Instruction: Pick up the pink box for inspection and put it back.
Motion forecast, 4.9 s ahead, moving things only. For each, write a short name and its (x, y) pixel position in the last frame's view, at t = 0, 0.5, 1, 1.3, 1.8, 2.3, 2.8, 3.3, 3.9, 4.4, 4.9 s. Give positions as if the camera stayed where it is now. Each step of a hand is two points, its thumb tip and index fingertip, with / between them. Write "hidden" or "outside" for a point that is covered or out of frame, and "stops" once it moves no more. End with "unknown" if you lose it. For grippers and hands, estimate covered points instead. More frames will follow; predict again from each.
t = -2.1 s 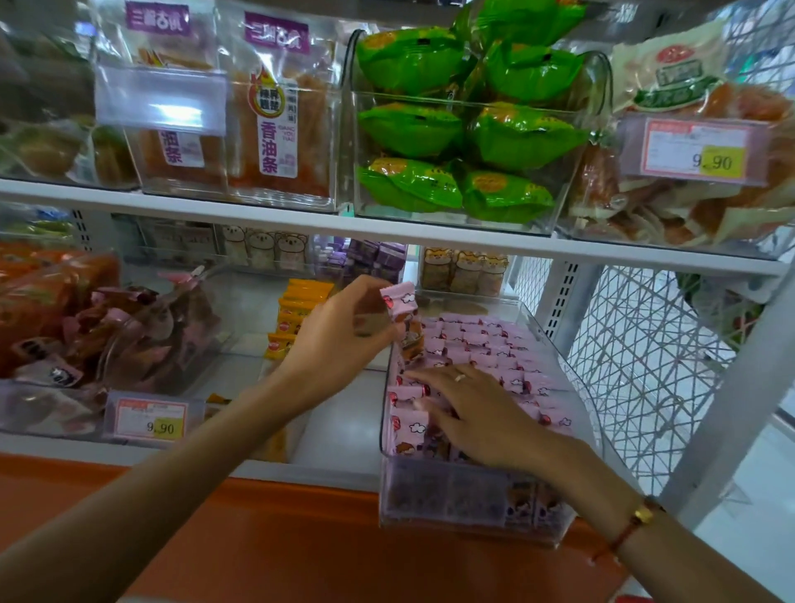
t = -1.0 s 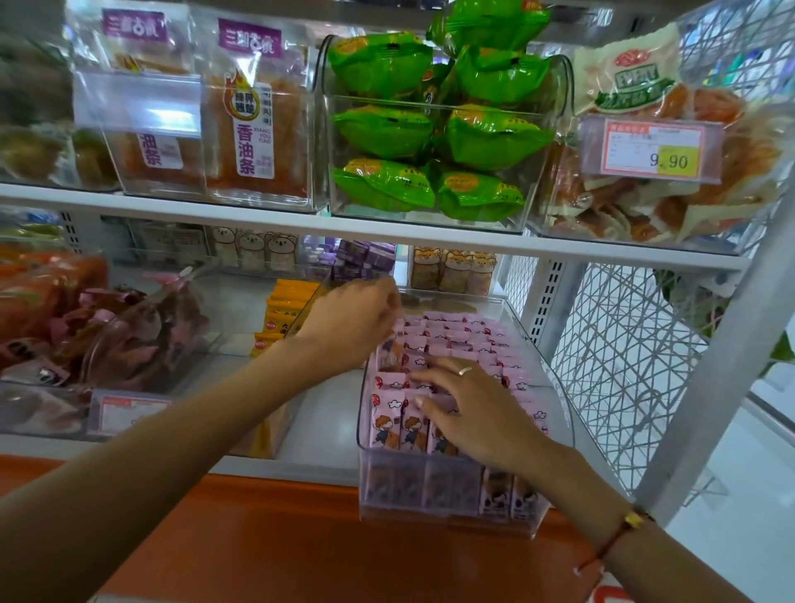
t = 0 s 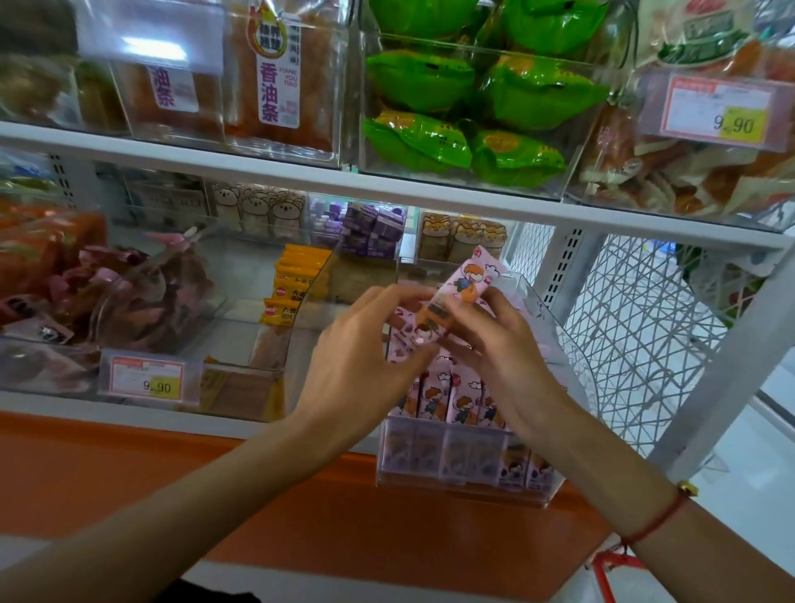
pink cartoon snack pack: (455, 296) (450, 305) (444, 300) (441, 293) (410, 294) (424, 288) (374, 274) (413, 309) hidden hidden hidden
pink cartoon snack pack: hidden hidden hidden hidden hidden hidden hidden hidden hidden (418, 275) (451, 284)
left hand: (444, 342)/(440, 287) (461, 339)/(450, 287) (431, 327)/(433, 285) (427, 324)/(435, 278) (386, 277)/(383, 251) (414, 287)/(412, 267) (367, 268)/(353, 241) (426, 307)/(428, 271) (425, 348)/(417, 332) (407, 236)/(412, 226) (398, 273)/(398, 242)
right hand: (444, 301)/(437, 292) (452, 314)/(461, 283) (452, 307)/(453, 269) (448, 314)/(453, 262) (438, 317)/(430, 293) (480, 289)/(460, 293) (394, 345)/(393, 324) (404, 380)/(399, 347) (422, 379)/(423, 339) (437, 317)/(435, 303) (435, 296)/(436, 278)

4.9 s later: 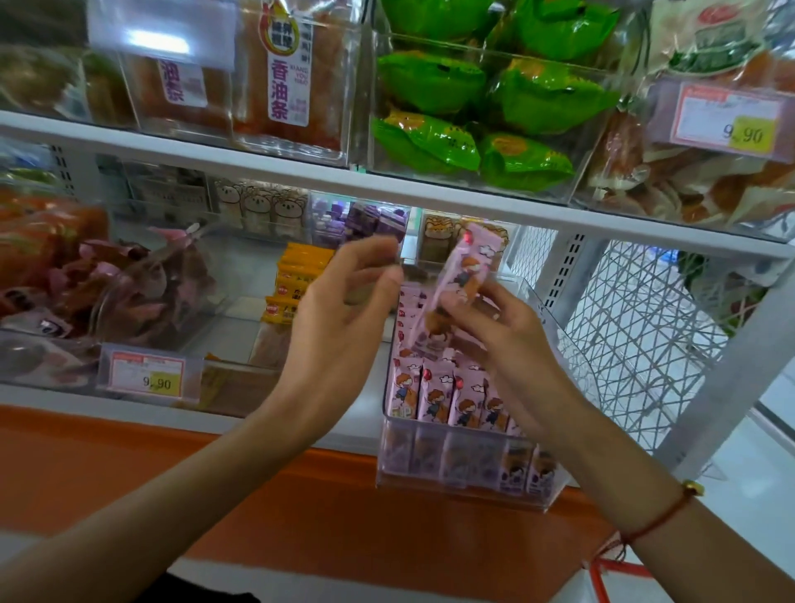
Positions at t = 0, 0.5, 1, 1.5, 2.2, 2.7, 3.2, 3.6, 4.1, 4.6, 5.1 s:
pink cartoon snack pack: (457, 286) (458, 300) (446, 321) (436, 305) (426, 295) (395, 272) (389, 287) (415, 332) hidden hidden hidden
pink cartoon snack pack: hidden hidden hidden hidden hidden hidden hidden hidden hidden (414, 335) (447, 312)
left hand: (405, 274)/(405, 243) (450, 332)/(442, 296) (447, 317)/(460, 340) (436, 338)/(434, 286) (426, 303)/(408, 250) (388, 260)/(378, 245) (383, 274)/(377, 245) (431, 325)/(434, 288) (433, 378)/(429, 347) (417, 288)/(421, 283) (414, 286)/(411, 260)
right hand: (441, 299)/(441, 280) (466, 294)/(450, 284) (457, 300)/(452, 288) (442, 325)/(452, 278) (455, 316)/(436, 298) (438, 317)/(462, 286) (409, 369)/(400, 352) (410, 393)/(410, 365) (430, 381)/(433, 335) (432, 377)/(435, 348) (441, 306)/(437, 292)

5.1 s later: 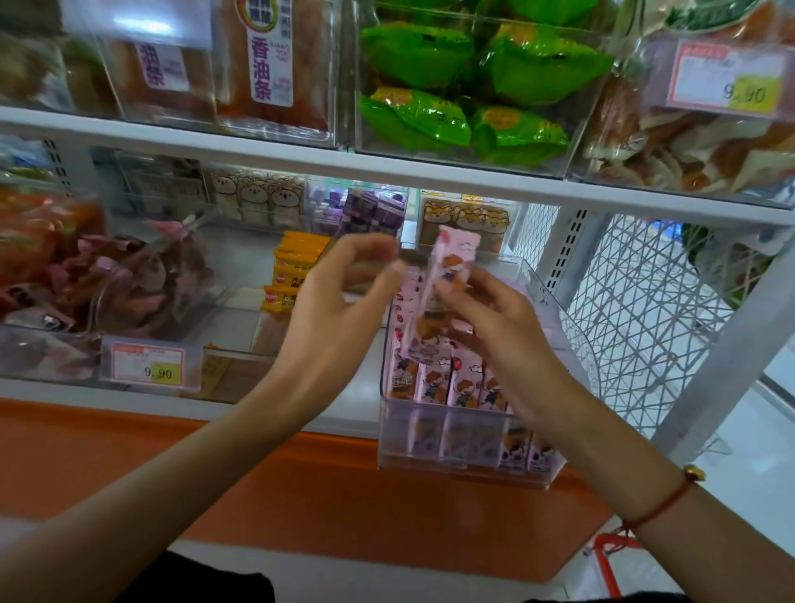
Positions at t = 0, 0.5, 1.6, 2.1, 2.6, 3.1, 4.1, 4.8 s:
pink cartoon snack pack: (441, 292) (452, 290) (436, 280) (412, 257) (404, 288) (412, 278) (400, 348) hidden
left hand: (405, 266)/(402, 241) (435, 311)/(443, 259) (432, 311)/(434, 264) (430, 285)/(403, 248) (396, 258)/(388, 244) (411, 271)/(401, 233) (399, 334)/(393, 296) (424, 248)/(443, 251)
right hand: (434, 287)/(431, 273) (465, 273)/(448, 280) (443, 305)/(450, 254) (407, 326)/(442, 249) (430, 320)/(428, 272) (454, 313)/(439, 293) (393, 372)/(391, 333) (460, 336)/(460, 307)

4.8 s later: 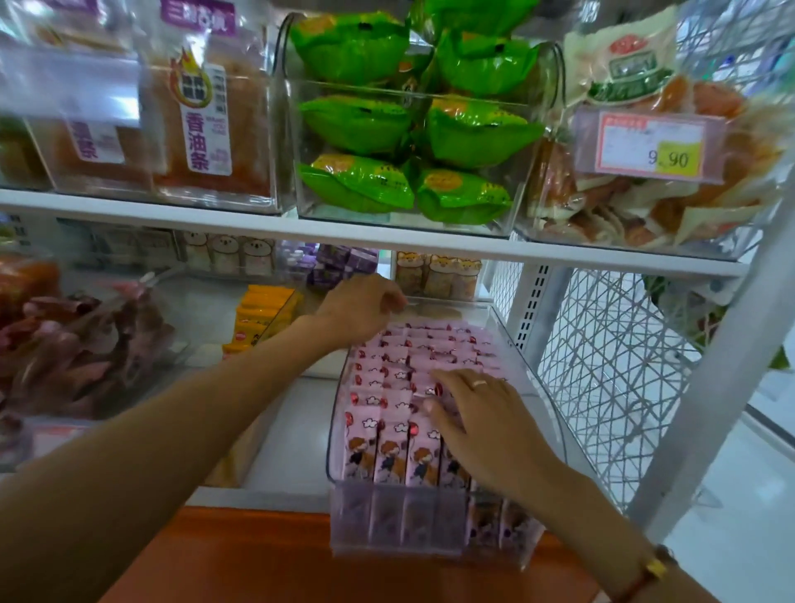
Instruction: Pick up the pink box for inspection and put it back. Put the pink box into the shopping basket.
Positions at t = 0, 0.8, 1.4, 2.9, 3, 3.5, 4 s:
pink cartoon snack pack: hidden (392, 296) (329, 392) hidden outside outside outside
left hand: (385, 302)/(406, 302) (385, 271)/(384, 274) (348, 324)/(358, 309) (686, 585)/(696, 562) outside outside outside
right hand: (421, 397)/(422, 363) (422, 392)/(422, 357) (363, 388)/(379, 331) outside outside outside outside

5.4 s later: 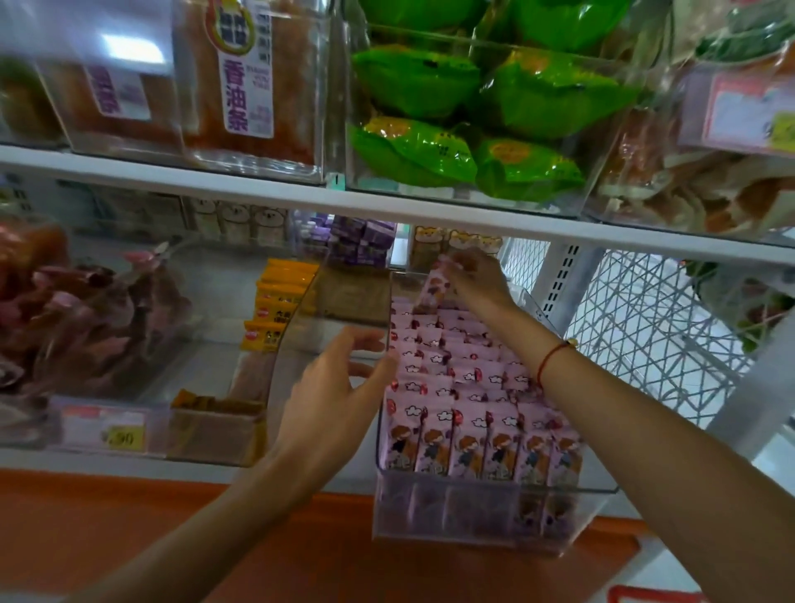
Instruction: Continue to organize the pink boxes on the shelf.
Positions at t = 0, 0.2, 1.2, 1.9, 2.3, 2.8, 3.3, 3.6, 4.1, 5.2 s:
pink cartoon snack pack: (434, 287) (471, 286) (470, 366) (468, 335) (440, 330) (409, 354) (428, 341) (486, 375) (489, 299) hidden
left hand: (397, 347)/(387, 327) (396, 310)/(381, 275) (476, 412)/(467, 332) (465, 366)/(466, 303) (460, 354)/(416, 287) (421, 325)/(391, 300) (429, 339)/(408, 300) (478, 401)/(484, 335) (386, 361)/(377, 330) (388, 328)/(384, 283)
right hand: (442, 261)/(444, 259) (505, 264)/(508, 261) (479, 365)/(488, 337) (473, 355)/(478, 298) (424, 405)/(453, 305) (445, 394)/(420, 374) (449, 391)/(436, 356) (454, 405)/(465, 333) (482, 300)/(497, 287) (449, 337)/(438, 308)

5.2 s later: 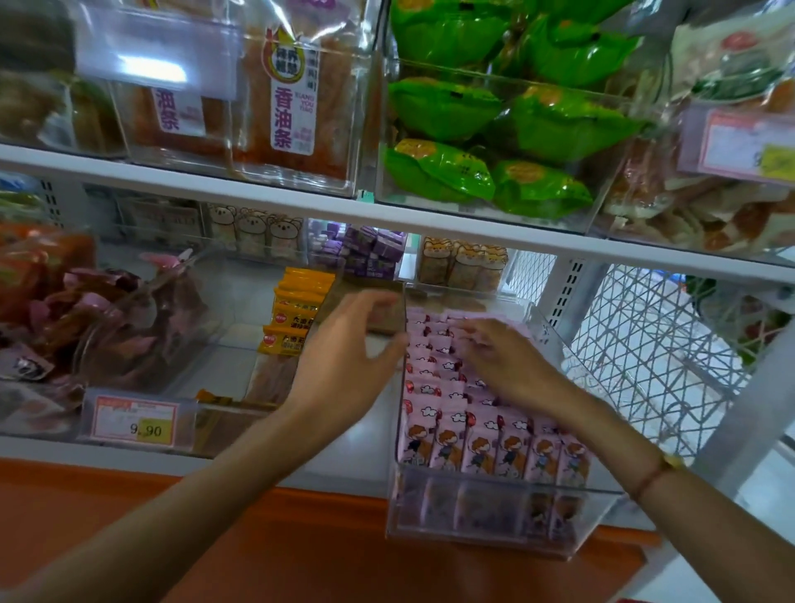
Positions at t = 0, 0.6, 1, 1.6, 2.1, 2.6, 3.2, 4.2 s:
pink cartoon snack pack: hidden hidden (431, 294) (461, 353) (473, 344) (473, 333) (472, 346) (490, 340)
left hand: (407, 332)/(403, 290) (447, 320)/(434, 313) (419, 259)/(418, 266) (423, 323)/(429, 301) (478, 365)/(452, 318) (463, 353)/(453, 307) (477, 350)/(471, 318) (472, 353)/(459, 296)
right hand: (460, 344)/(449, 317) (468, 372)/(458, 343) (463, 367)/(456, 349) (460, 350)/(445, 331) (482, 339)/(458, 330) (483, 336)/(478, 308) (489, 333)/(476, 305) (506, 339)/(498, 325)

